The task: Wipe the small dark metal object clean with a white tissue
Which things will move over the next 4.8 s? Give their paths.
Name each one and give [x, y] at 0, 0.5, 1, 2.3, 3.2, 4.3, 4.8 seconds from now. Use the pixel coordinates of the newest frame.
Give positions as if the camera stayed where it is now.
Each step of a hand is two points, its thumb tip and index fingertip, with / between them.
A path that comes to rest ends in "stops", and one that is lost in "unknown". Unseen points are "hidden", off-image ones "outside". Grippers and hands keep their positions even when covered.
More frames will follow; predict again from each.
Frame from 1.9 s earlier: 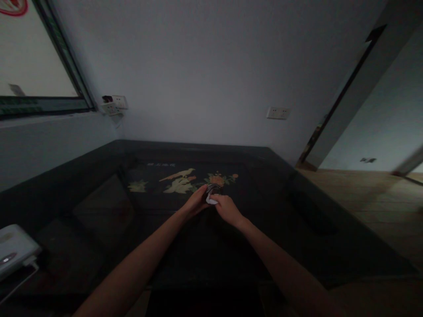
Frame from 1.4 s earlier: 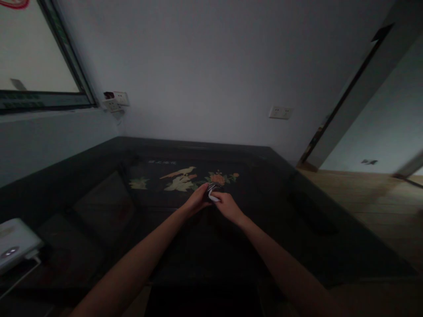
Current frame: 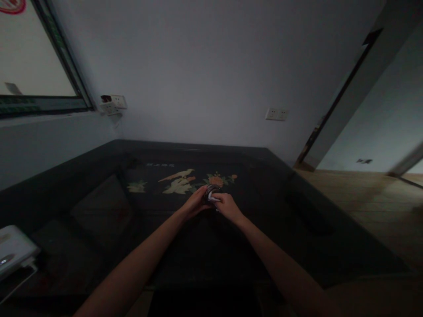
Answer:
left hand: [208, 187]/[212, 188] [208, 186]/[214, 189] [216, 197]/[213, 189] [206, 183]/[215, 188] stops

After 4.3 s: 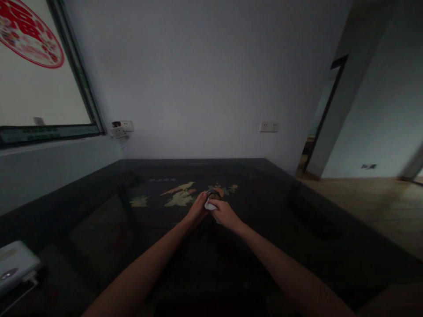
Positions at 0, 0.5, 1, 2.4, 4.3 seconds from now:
white tissue: [210, 205] [212, 210] [206, 208] [219, 202] [208, 213]
right hand: [213, 209]/[204, 209] [213, 210]/[208, 209] [210, 213]/[201, 210] [219, 203]/[213, 197] [213, 211]/[208, 209]

